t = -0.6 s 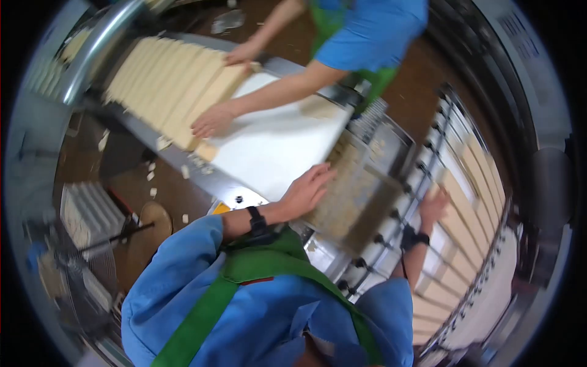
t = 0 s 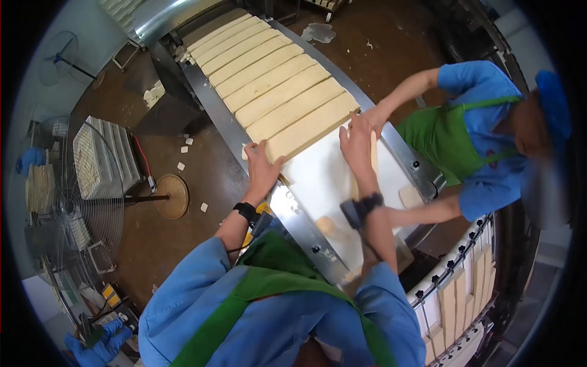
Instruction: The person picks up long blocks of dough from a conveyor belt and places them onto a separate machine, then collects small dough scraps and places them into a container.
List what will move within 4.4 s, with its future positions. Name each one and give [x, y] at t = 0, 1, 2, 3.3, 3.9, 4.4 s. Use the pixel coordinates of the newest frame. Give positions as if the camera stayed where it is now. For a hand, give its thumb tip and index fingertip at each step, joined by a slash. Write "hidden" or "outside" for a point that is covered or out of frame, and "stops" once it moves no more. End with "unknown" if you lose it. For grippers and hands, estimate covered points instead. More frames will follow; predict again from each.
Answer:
long dough block: [312, 128] [347, 170] [439, 319] [447, 319] stops
left hand: [280, 158]/[263, 141] [305, 178]/[309, 149] [430, 313]/[449, 306] [431, 260]/[438, 250] [277, 158]/[258, 142] [287, 156]/[272, 132]
right hand: [343, 128]/[351, 112] [378, 168]/[393, 174] [446, 328]/[441, 330] [435, 305]/[447, 310] [355, 140]/[363, 126] [333, 103]/[348, 100]

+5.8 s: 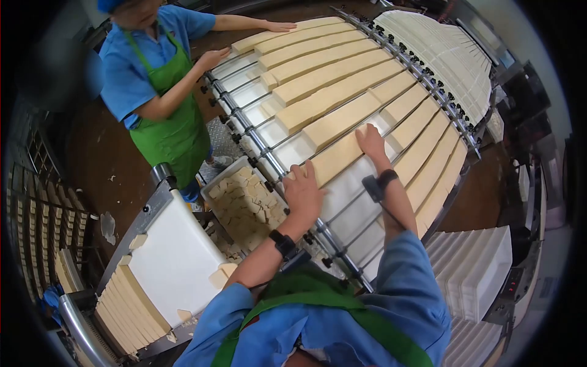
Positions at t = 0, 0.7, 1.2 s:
long dough block: [338, 158] [358, 139] [354, 145]
left hand: [321, 191]/[308, 161] [311, 167]/[304, 146] [254, 205]/[245, 192]
right hand: [358, 128]/[368, 126] [337, 147]/[345, 125] [370, 103]/[376, 99]

